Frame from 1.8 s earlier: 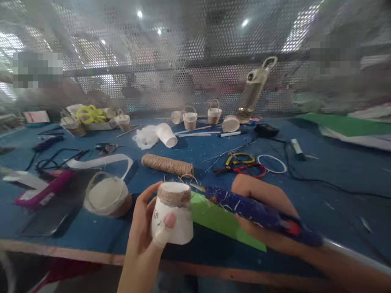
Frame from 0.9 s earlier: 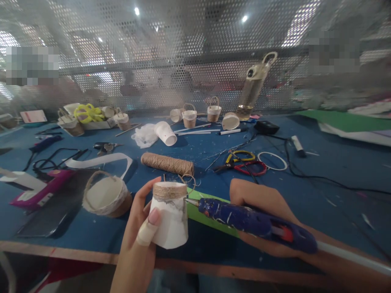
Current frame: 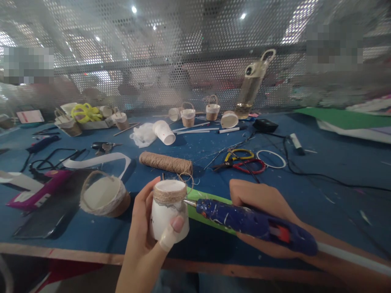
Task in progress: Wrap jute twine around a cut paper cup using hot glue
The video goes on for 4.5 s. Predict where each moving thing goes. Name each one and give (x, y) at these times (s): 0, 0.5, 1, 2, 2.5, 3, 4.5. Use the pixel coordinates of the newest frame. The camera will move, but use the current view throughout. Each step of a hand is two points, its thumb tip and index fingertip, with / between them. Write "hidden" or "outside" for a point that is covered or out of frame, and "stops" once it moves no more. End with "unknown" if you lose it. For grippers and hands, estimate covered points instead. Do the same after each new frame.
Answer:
white paper cup with twine band: (169, 212) (168, 212) (167, 213) (177, 218) (180, 220) (183, 223) (174, 218)
blue hot glue gun: (254, 223) (253, 220) (236, 209) (222, 211) stops
left hand: (181, 206)/(155, 179) (178, 206)/(155, 179) (177, 206)/(152, 180) (188, 216)/(165, 185) (187, 218)/(167, 186) (190, 223)/(172, 188) (186, 214)/(167, 190)
right hand: (231, 227)/(249, 219) (232, 220)/(253, 216) (228, 208)/(235, 206) (208, 215)/(210, 216) (208, 214)/(214, 219) (208, 212)/(215, 219) (244, 209)/(218, 203)

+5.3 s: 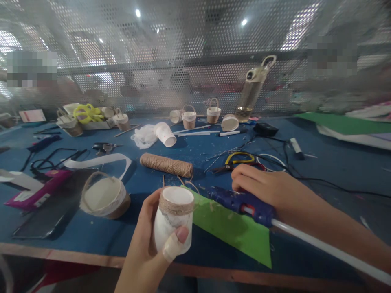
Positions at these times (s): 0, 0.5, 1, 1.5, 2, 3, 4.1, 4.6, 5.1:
blue hot glue gun: (244, 204) (267, 212) (271, 230) (274, 234) (275, 235) (232, 221) hidden (222, 214) (222, 214)
left hand: (185, 216)/(167, 191) (174, 209)/(160, 186) (177, 212)/(161, 185) (180, 214)/(164, 187) (181, 214)/(165, 188) (168, 213)/(156, 186) (182, 216)/(167, 187) (182, 219)/(167, 188) (181, 213)/(164, 187)
right hand: (249, 200)/(239, 197) (251, 200)/(253, 203) (242, 196)/(251, 214) (245, 193)/(254, 219) (246, 193)/(250, 216) (236, 213)/(223, 205) (203, 216)/(209, 230) (210, 188)/(195, 181) (214, 217)/(215, 216)

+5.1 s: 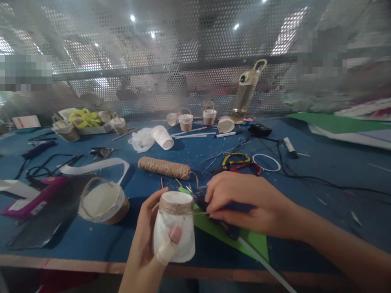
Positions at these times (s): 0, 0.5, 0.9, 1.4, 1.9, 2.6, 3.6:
white paper cup with twine band: (175, 225) (173, 227) (174, 232) (179, 231) (173, 240) (175, 236) (165, 230)
spool of jute twine: (164, 168) (164, 168) (164, 168) (164, 168) (164, 168) (171, 159) (179, 151)
left hand: (180, 216)/(163, 190) (176, 218)/(161, 192) (176, 220)/(164, 194) (197, 234)/(175, 196) (179, 242)/(171, 200) (186, 236)/(171, 199) (161, 222)/(161, 190)
right hand: (212, 217)/(212, 217) (209, 214)/(217, 224) (203, 210)/(209, 219) (201, 217)/(203, 223) (212, 184)/(212, 192) (228, 176)/(226, 184) (218, 187)/(210, 188)

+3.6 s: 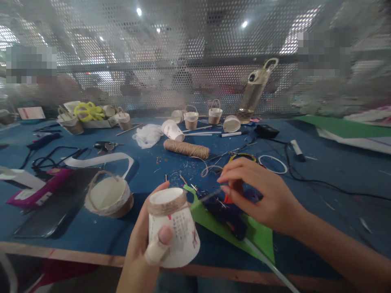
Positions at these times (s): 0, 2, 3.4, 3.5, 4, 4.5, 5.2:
white paper cup with twine band: (173, 227) (165, 213) (170, 203) (171, 204) (171, 203) (190, 214) (197, 219)
red and yellow scissors: (241, 159) (349, 158) (206, 206) (206, 206) (211, 205) (226, 203) (228, 201)
left hand: (172, 218)/(167, 186) (157, 221)/(154, 195) (173, 215)/(156, 195) (175, 216)/(156, 194) (177, 215)/(157, 194) (193, 231)/(184, 200) (195, 234)/(194, 201)
right hand: (227, 186)/(220, 186) (302, 159)/(320, 163) (194, 227)/(222, 214) (193, 227)/(220, 212) (196, 225)/(222, 209) (217, 222)/(242, 207) (232, 226)/(252, 211)

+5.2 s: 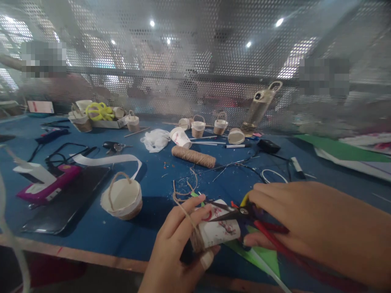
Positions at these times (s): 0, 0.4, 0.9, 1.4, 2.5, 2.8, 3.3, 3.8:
white paper cup with twine band: (214, 226) (213, 225) (199, 216) (191, 211) (200, 216) (201, 215) stops
red and yellow scissors: (246, 212) (251, 211) (247, 206) (236, 219) (235, 219) (237, 216) (239, 216) (238, 221)
left hand: (209, 241)/(213, 209) (210, 242)/(204, 201) (205, 231)/(184, 192) (201, 220)/(177, 198) (208, 225)/(187, 201) (204, 227)/(190, 196) stops
right hand: (246, 236)/(266, 223) (247, 232)/(262, 220) (230, 230)/(249, 216) (222, 245)/(243, 227) (224, 230)/(245, 226) (227, 230)/(246, 224) (230, 239)/(245, 221) (230, 229)/(247, 222)

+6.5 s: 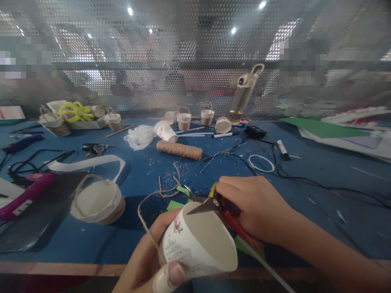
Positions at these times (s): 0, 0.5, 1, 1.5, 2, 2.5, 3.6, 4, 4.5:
white paper cup with twine band: hidden hidden (191, 240) (194, 248) (192, 245) (189, 242) (197, 248) (184, 221) (191, 227)
red and yellow scissors: (216, 203) (215, 202) (216, 203) (215, 205) (216, 201) (217, 202) (216, 203) (215, 194) (217, 196)
right hand: (231, 203)/(224, 205) (230, 201)/(231, 209) (231, 201)/(228, 208) (226, 201)/(223, 206) (219, 199)/(228, 208) (224, 198)/(227, 206) (228, 198)/(226, 207) (216, 196)/(229, 204) (222, 196)/(228, 203)

